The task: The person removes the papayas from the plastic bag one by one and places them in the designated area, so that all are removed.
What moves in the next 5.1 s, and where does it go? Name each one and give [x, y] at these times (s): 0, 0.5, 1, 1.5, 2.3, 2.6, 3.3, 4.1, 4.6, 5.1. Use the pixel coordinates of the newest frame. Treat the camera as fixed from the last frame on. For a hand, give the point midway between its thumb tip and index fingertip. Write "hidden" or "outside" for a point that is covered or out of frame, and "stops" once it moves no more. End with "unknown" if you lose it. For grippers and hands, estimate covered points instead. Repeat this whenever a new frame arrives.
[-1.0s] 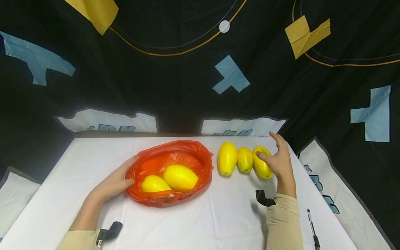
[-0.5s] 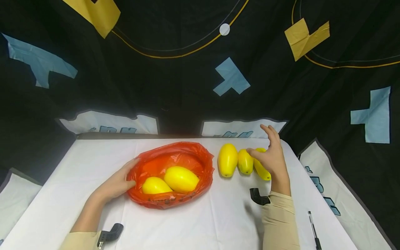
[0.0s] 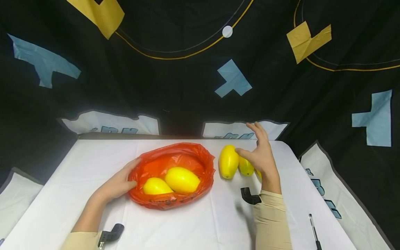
large yellow papaya: [182, 180] [182, 180] [182, 180] [182, 180] [182, 180] [182, 180] [181, 180] [181, 171] stops
right hand: [236, 137] [225, 136] [210, 137] [198, 140] [177, 155] [174, 164] [172, 171] [171, 159] [170, 155] [169, 153]

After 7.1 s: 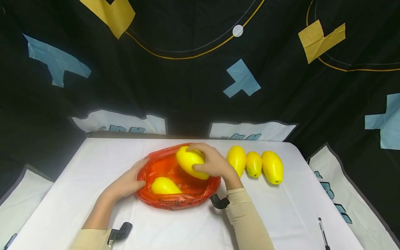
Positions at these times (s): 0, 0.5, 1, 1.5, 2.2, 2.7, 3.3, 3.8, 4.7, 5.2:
large yellow papaya: [193, 162] [207, 157] [221, 159] [231, 165] [238, 174] [241, 181] [242, 193] stops
right hand: [186, 158] [201, 152] [215, 152] [226, 158] [232, 166] [233, 173] [234, 183] [234, 187] [236, 180] [236, 164]

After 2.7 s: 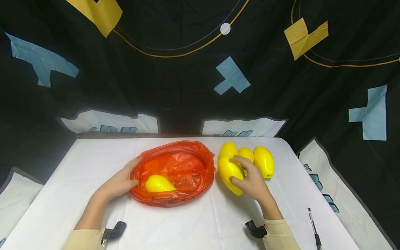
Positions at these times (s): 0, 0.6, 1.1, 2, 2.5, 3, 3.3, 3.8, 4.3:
large yellow papaya: [232, 176] [233, 187] stops
right hand: [225, 168] [227, 179] [226, 182] [228, 176] [227, 160] [217, 152] [209, 147] [201, 143] [190, 140]

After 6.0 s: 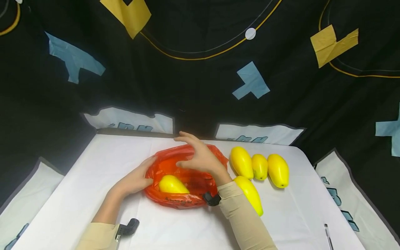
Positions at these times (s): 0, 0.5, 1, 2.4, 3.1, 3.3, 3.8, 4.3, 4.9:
small yellow papaya: [173, 185] [173, 185] [172, 182] [175, 170] [182, 165] [185, 164] [202, 155] [217, 152] [235, 155]
right hand: [171, 152] [163, 174] [165, 174] [166, 164] [175, 159] [179, 156] [196, 148] [212, 143] [231, 147]

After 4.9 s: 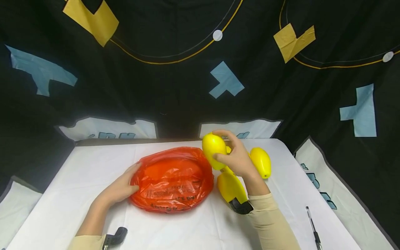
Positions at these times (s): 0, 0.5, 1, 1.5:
small yellow papaya: [214, 151] [228, 155] [242, 162] [250, 174]
right hand: [209, 144] [222, 147] [236, 154] [243, 166]

